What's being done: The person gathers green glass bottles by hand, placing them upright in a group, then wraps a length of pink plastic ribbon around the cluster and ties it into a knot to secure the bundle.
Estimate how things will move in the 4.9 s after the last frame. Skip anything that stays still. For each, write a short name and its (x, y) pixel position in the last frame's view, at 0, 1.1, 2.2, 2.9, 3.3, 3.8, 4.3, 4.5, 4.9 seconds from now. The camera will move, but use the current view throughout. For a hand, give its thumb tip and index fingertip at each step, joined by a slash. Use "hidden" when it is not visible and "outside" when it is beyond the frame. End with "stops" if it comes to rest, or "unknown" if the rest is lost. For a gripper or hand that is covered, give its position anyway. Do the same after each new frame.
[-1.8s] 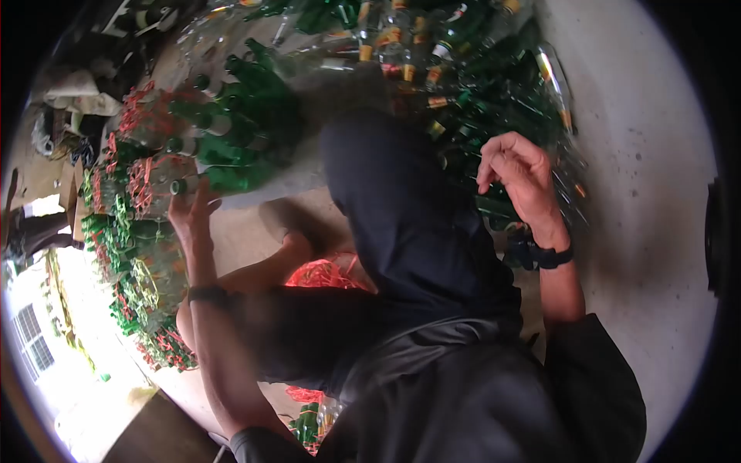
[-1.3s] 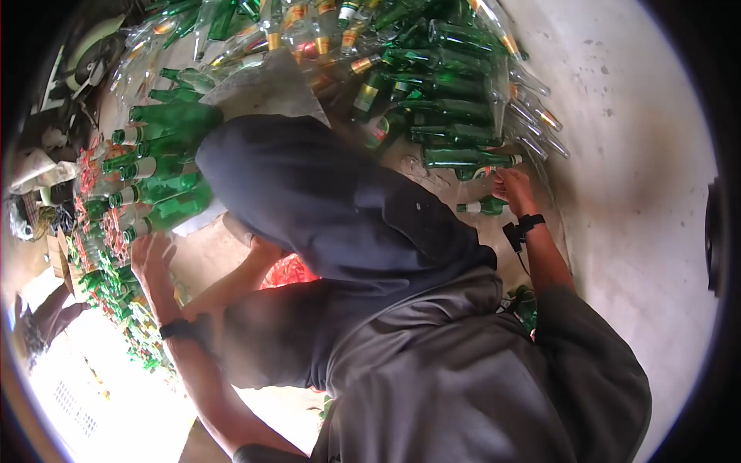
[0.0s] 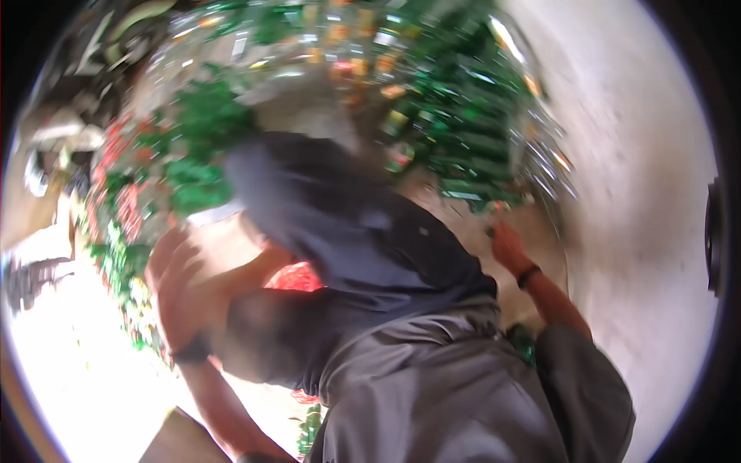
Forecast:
green bottle with white neck label: (493, 231) (254, 120) (174, 200) (184, 194) (184, 183) stops
left hand: (189, 251)/(176, 227) (163, 320)/(153, 313) (165, 314)/(155, 309) (166, 313)/(155, 305) (163, 310)/(155, 304) (166, 307)/(164, 300) (168, 288)/(167, 280) stops
right hand: (496, 237)/(495, 230) (253, 111)/(253, 91) (172, 194)/(161, 182) (176, 191)/(165, 178) (183, 172)/(176, 162) (420, 159)/(419, 159) (513, 198)/(511, 205) (518, 188)/(512, 197) (511, 182)/(504, 191)

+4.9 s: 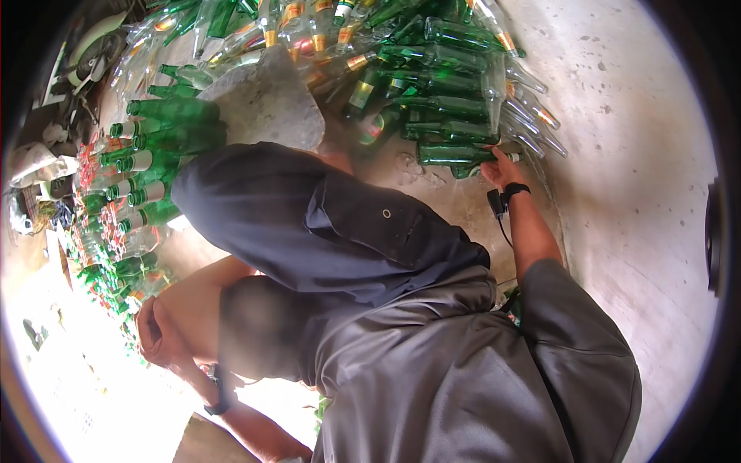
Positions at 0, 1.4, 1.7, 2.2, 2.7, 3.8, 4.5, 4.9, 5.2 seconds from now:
green glass bottle: (459, 155) (440, 146) (390, 101) (205, 102) (174, 178) (171, 188) (158, 191) stops
left hand: (155, 300)/(150, 294) (157, 308)/(154, 302) (157, 315)/(151, 308) (158, 320)/(150, 315) (159, 324)/(149, 320) (157, 321)/(147, 318) (159, 321)/(156, 315) (158, 312)/(155, 305) (157, 303)/(154, 295)
right hand: (495, 143)/(488, 153) (467, 127)/(474, 119) (421, 71)/(426, 59) (177, 81)/(182, 64) (155, 175)/(142, 160) (164, 183)/(146, 170) (385, 163)/(387, 163) (471, 193)/(473, 202) (498, 164)/(493, 174)

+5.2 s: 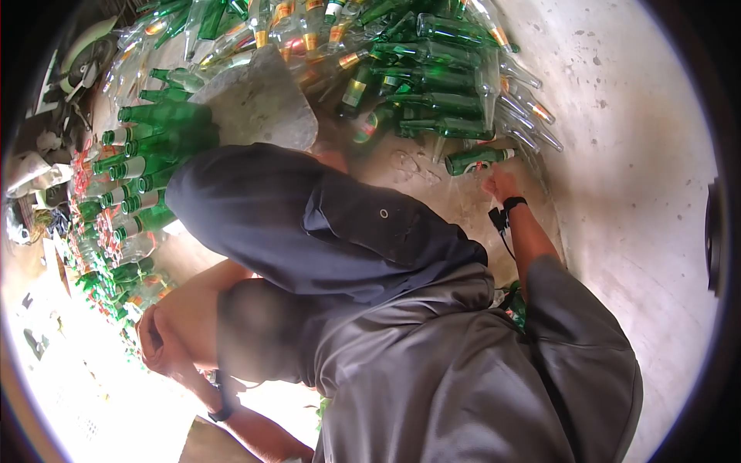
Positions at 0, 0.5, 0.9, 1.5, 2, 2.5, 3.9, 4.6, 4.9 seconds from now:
green bottle with red and white labels: (477, 160) (475, 156) (470, 167) (469, 181) (475, 184) (452, 177) (400, 161) stops
clear glass bottle: hidden hidden hidden (505, 198) (505, 198) (505, 198) (505, 198) (489, 188) (486, 191)
right hand: (493, 160)/(489, 169) (486, 145)/(481, 152) (481, 156)/(477, 166) (481, 177)/(478, 175) (482, 177)/(481, 176) (446, 184)/(455, 162) (420, 182)/(424, 153) (487, 207)/(500, 193) (480, 209)/(495, 201)

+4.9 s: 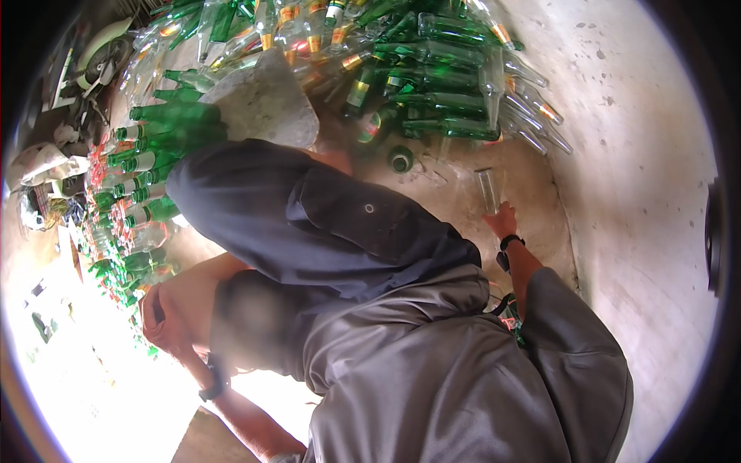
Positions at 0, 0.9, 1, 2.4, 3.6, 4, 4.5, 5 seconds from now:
clear glass bottle: (490, 193) (503, 168) stops
green glass bottle: (454, 128) (454, 128) (454, 128) (442, 189) (466, 175) (463, 155) (463, 156) (458, 159)
right hand: (486, 212)/(502, 204) (515, 175)/(523, 168) (518, 172)/(525, 163) (437, 185)/(444, 163) (469, 165)/(479, 148) (467, 158)/(479, 146) (471, 164)/(482, 142) (431, 117)/(432, 104)

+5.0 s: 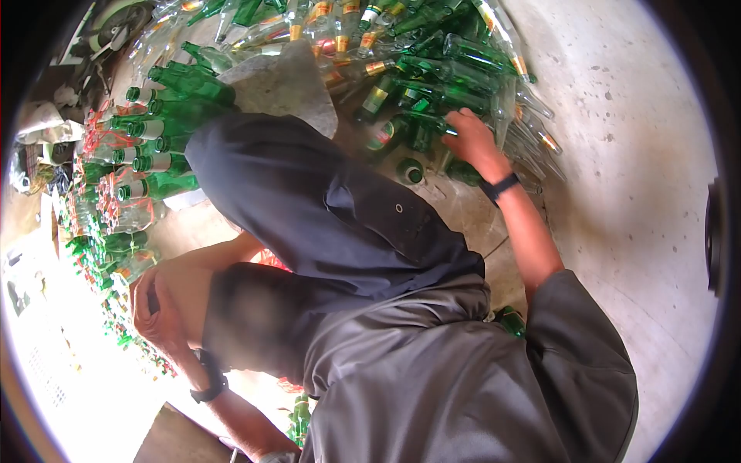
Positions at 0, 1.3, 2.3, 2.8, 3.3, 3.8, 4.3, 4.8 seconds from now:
green glass bottle: (446, 124) (458, 107) (522, 156) (524, 184) (498, 196) (492, 184) (488, 183) hidden
left hand: (157, 274)/(154, 266) (158, 274)/(156, 265) (162, 273)/(158, 265) (163, 271)/(159, 263) (163, 273)/(160, 265) (165, 276)/(160, 265) (156, 289)/(150, 280) (177, 341)/(176, 334)
right hand: (449, 133)/(452, 120) (456, 112)/(460, 90) (529, 155)/(538, 139) (533, 171)/(540, 162) (504, 194)/(512, 184) (502, 186)/(509, 176) (503, 192)/(519, 175) (478, 144)/(484, 132)

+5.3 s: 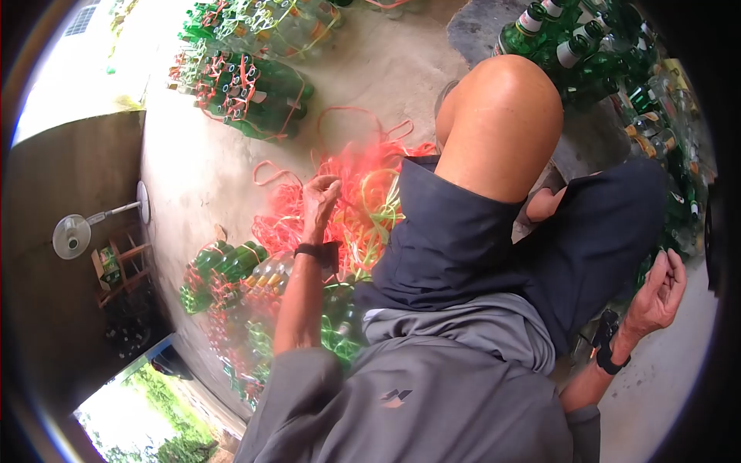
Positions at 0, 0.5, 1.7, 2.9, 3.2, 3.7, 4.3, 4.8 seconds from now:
length of pink plastic ribbon: hidden hidden (361, 152) (468, 120) (528, 241) (522, 235) (516, 243) (526, 229)
left hand: (339, 178)/(338, 175) (345, 162)/(339, 157) (358, 155)/(357, 155) (418, 270)/(418, 250) (397, 251)/(395, 244) (333, 228)/(336, 225) (328, 202)/(330, 198) (313, 190)/(323, 183)
right hand: (661, 253)/(669, 248) (638, 216)/(643, 210) (637, 208)/(641, 204) (521, 126)/(454, 139) (677, 147)/(642, 154) unknown

